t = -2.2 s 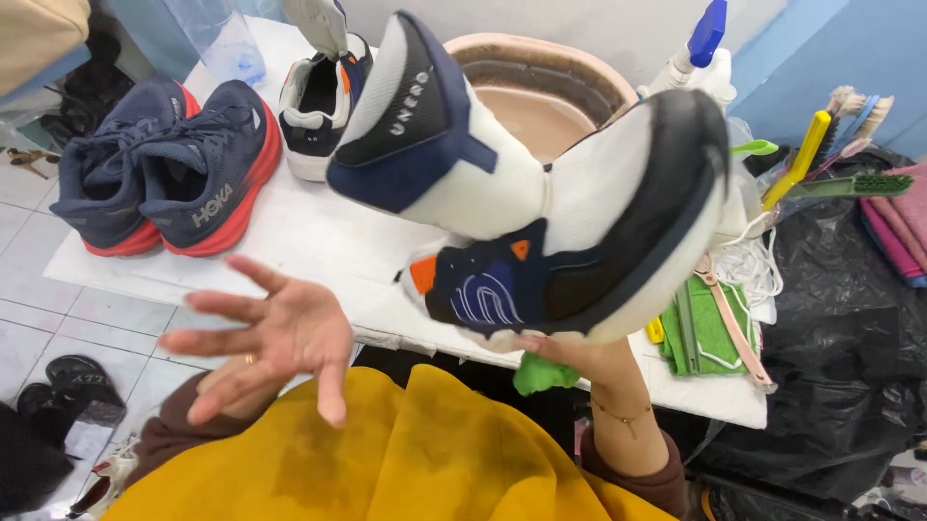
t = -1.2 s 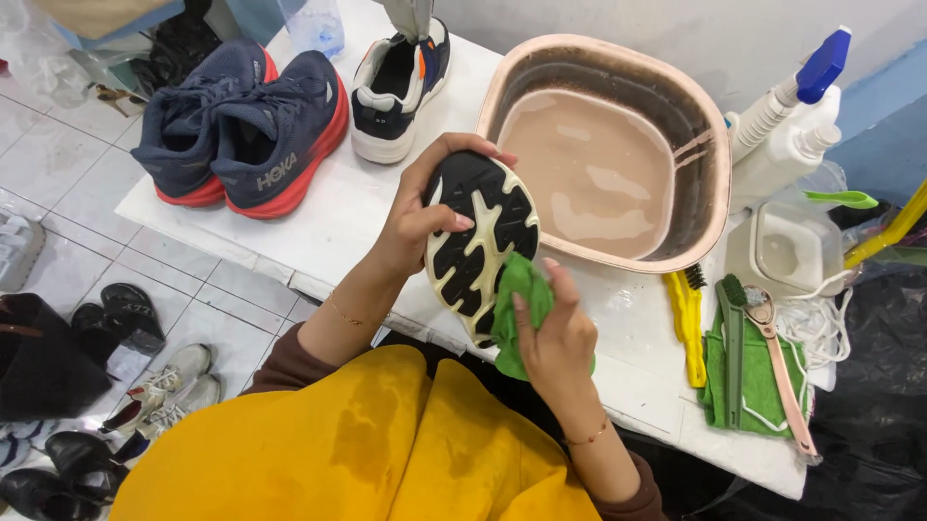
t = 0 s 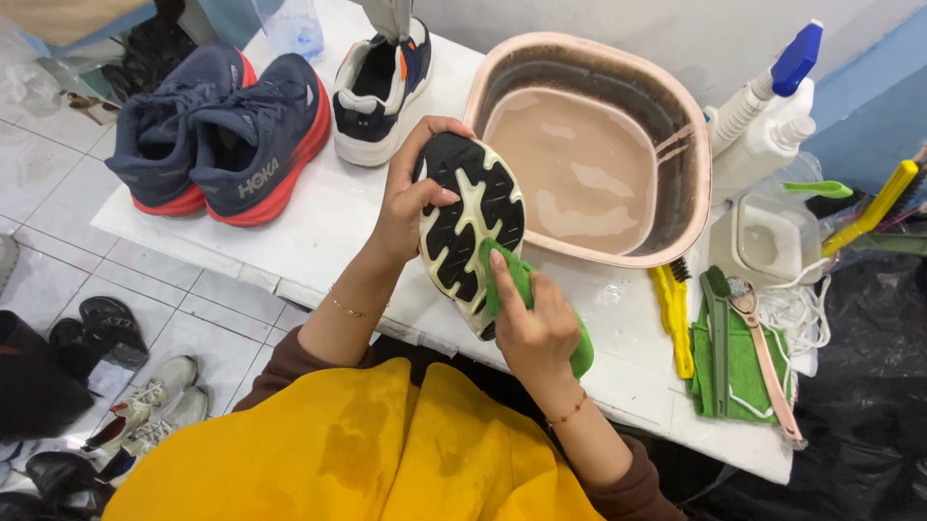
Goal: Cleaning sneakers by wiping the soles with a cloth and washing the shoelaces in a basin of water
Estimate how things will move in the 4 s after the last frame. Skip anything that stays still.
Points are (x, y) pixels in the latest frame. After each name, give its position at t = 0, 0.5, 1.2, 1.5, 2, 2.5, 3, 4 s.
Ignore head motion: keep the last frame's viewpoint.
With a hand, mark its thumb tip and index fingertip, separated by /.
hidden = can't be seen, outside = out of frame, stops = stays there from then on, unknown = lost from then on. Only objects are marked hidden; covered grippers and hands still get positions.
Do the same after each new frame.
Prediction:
green wiping cloth: (539, 307) (548, 285) (538, 332) (535, 317) (542, 308) (526, 299) (530, 293) (554, 291)
left hand: (445, 194)/(461, 134) (469, 216)/(489, 149) (441, 192)/(452, 130) (452, 207)/(448, 147) (454, 201)/(448, 145) (454, 196)/(452, 140) (448, 189)/(457, 131) (463, 192)/(479, 139)
right hand: (516, 287)/(493, 257) (520, 261)/(494, 225) (508, 306)/(485, 278) (513, 297)/(498, 262) (523, 286)/(510, 249) (509, 285)/(501, 249) (514, 277)/(499, 244) (517, 264)/(496, 224)

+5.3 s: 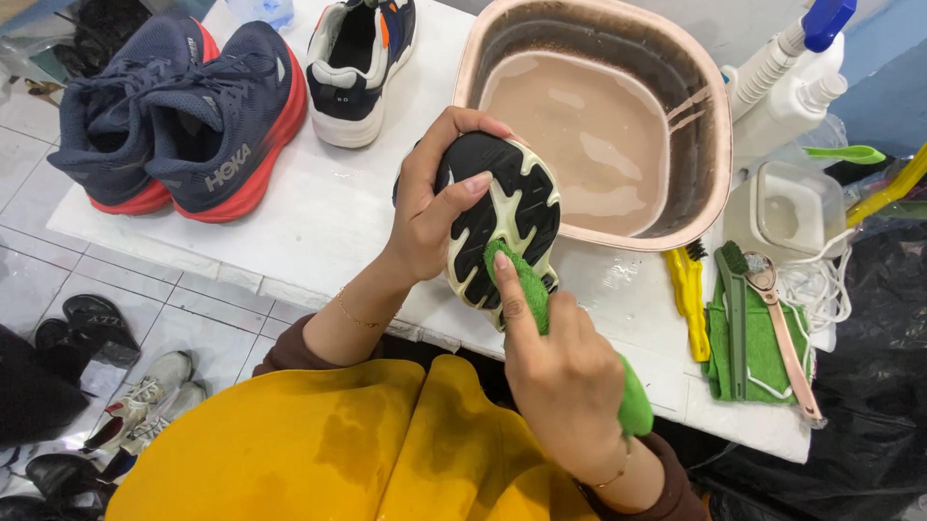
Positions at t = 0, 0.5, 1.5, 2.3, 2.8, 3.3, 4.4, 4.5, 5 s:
white and navy sneaker with orange accents: (495, 224) (492, 233) (485, 239) (501, 240) (497, 230) (506, 232) (513, 235) stops
green wiping cloth: (568, 336) (577, 318) (590, 265) (676, 172) (649, 164) (653, 192) (660, 203) (684, 193) (680, 195)
left hand: (483, 178)/(501, 139) (480, 190)/(497, 146) (481, 200)/(494, 153) (505, 156)/(539, 148) (504, 152)/(540, 147) (520, 197)/(542, 145) stops
right hand: (541, 310)/(501, 258) (537, 286)/(527, 242) (559, 232)/(545, 161) (533, 209)/(550, 227) (496, 232)/(518, 236) (536, 251)/(541, 244) (531, 257)/(546, 252) (564, 241)/(573, 237) (554, 236)/(565, 231)

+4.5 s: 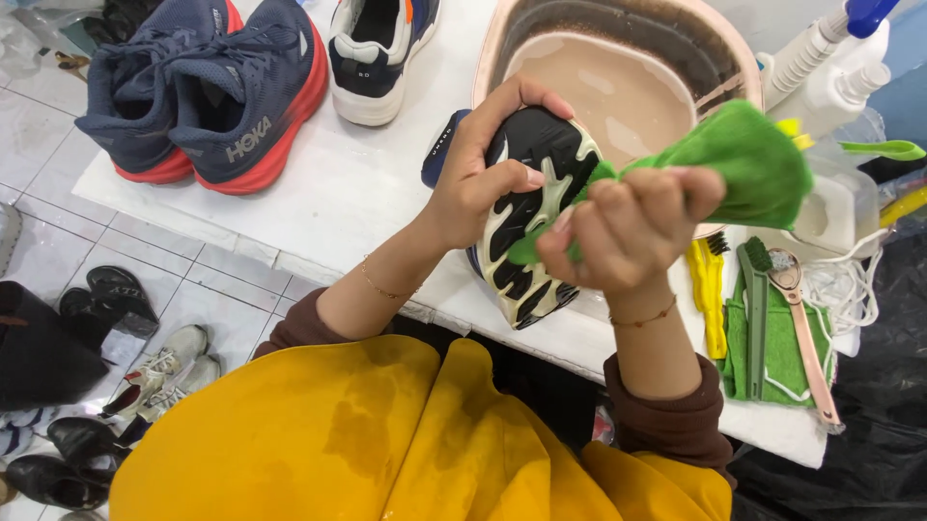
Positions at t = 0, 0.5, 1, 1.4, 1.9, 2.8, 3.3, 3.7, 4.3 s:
green wiping cloth: (710, 174) (705, 176) (642, 237) (680, 219) (759, 236) (676, 332) (656, 325) (650, 330) (660, 326)
left hand: (532, 177)/(561, 123) (536, 177)/(561, 125) (530, 170)/(555, 117) (527, 172)/(554, 122) (508, 182)/(511, 118) (514, 201)/(525, 136) (523, 199)/(527, 134) (518, 198)/(522, 135) (516, 194)/(530, 130)
right hand: (581, 221)/(590, 218) (570, 217)/(581, 213) (507, 281)/(533, 297) (565, 256)/(578, 262) (706, 221)/(684, 240) (599, 273)/(601, 308) (590, 264)/(595, 296) (586, 269)/(594, 297) (590, 277)/(592, 309)

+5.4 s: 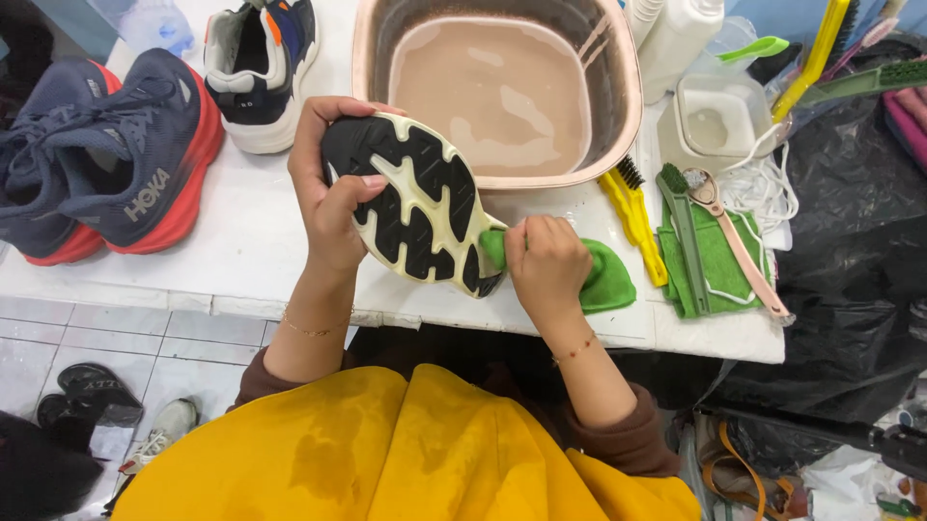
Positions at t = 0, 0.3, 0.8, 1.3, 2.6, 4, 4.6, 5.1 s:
white and navy sneaker with orange accents: (411, 203) (416, 205) (413, 201) (399, 204) (401, 216) (404, 228) (430, 328) (511, 264)
green wiping cloth: (587, 271) (578, 261) (576, 273) (577, 282) (568, 243) (563, 263) (540, 394) (559, 355)
left hand: (378, 183)/(367, 119) (387, 181)/(371, 121) (381, 187)/(367, 122) (372, 179)/(354, 121) (370, 203)/(350, 142) (373, 222)/(347, 159) (373, 507)/(361, 483) (392, 442)/(400, 473)
right hand: (525, 224)/(533, 251) (515, 203)/(523, 231) (518, 218)/(532, 246) (518, 231)/(530, 256) (511, 191)/(521, 216) (519, 216)/(531, 242) (500, 330)/(477, 304) (557, 313)/(544, 276)

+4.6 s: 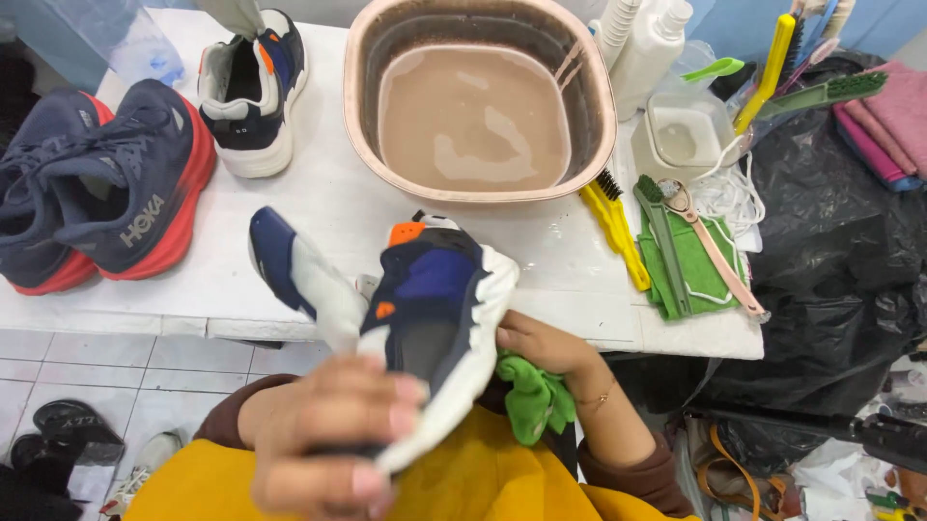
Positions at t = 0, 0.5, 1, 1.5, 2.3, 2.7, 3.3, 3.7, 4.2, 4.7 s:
white and navy sneaker with orange accents: (427, 333) (502, 269) (410, 267) (397, 292) (397, 294) (409, 296) (416, 292) (411, 296) (398, 304) (405, 313)
green wiping cloth: (536, 397) (552, 356) (558, 274) (529, 277) (552, 270) (562, 266) (563, 253) (523, 277) (573, 218) (577, 248)
left hand: (382, 502)/(371, 476) (394, 447)/(403, 477) (407, 364)/(403, 201) (424, 349)/(397, 230) (427, 350)/(384, 236) (438, 350)/(399, 238) (445, 347)/(405, 235) (433, 356)/(422, 267) (426, 389)/(440, 288) (431, 363)/(436, 337)
right hand: (494, 335)/(470, 312) (548, 315)/(533, 280) (425, 321)/(462, 222) (450, 255)/(470, 278) (487, 240)/(495, 268) (499, 237)/(503, 259) (503, 235)/(508, 258) (471, 238)/(496, 248) (484, 246)/(503, 248) (485, 267)/(509, 259)

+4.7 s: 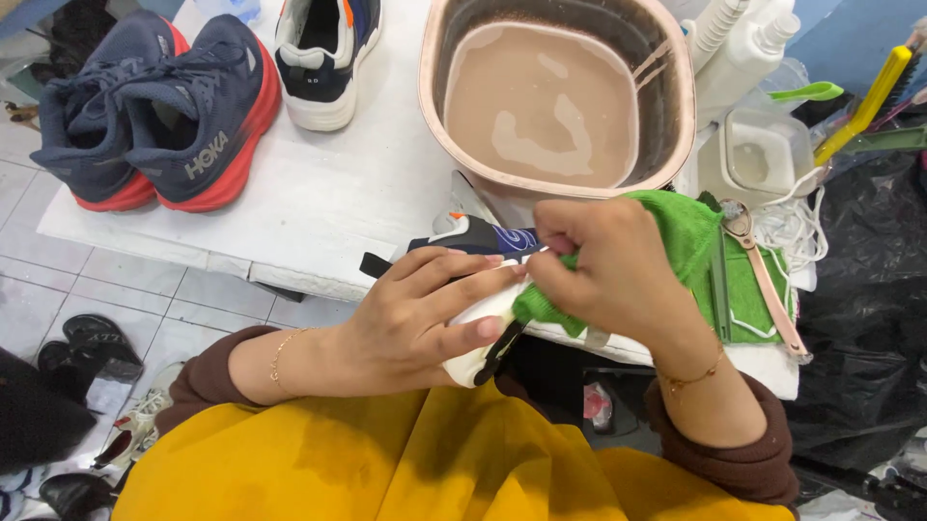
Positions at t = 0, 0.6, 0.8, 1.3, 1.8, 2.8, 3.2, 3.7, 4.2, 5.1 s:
white and navy sneaker with orange accents: (471, 294) (482, 310) (481, 306) (483, 312) (494, 290) (485, 284) (477, 275) (478, 273) (423, 310) (542, 178)
green wiping cloth: (652, 258) (657, 276) (656, 275) (677, 264) (687, 267) (698, 242) (670, 242) (672, 231) (653, 333) (606, 309)
left hand: (485, 348)/(506, 324) (498, 365)/(530, 377) (508, 365)/(540, 379) (514, 361)/(544, 394) (503, 328)/(470, 235) (505, 332)/(480, 235) (503, 322)/(477, 225) (508, 320)/(478, 228) (419, 397)/(364, 259) (457, 367)/(416, 315)
right hand: (548, 261)/(576, 257) (549, 292)/(572, 299) (548, 292)/(574, 293) (527, 302)/(563, 309) (596, 251)/(620, 288) (587, 194)/(595, 232) (548, 223)/(568, 264) (567, 213)/(583, 253) (592, 313)/(631, 339) (491, 305)/(554, 240)

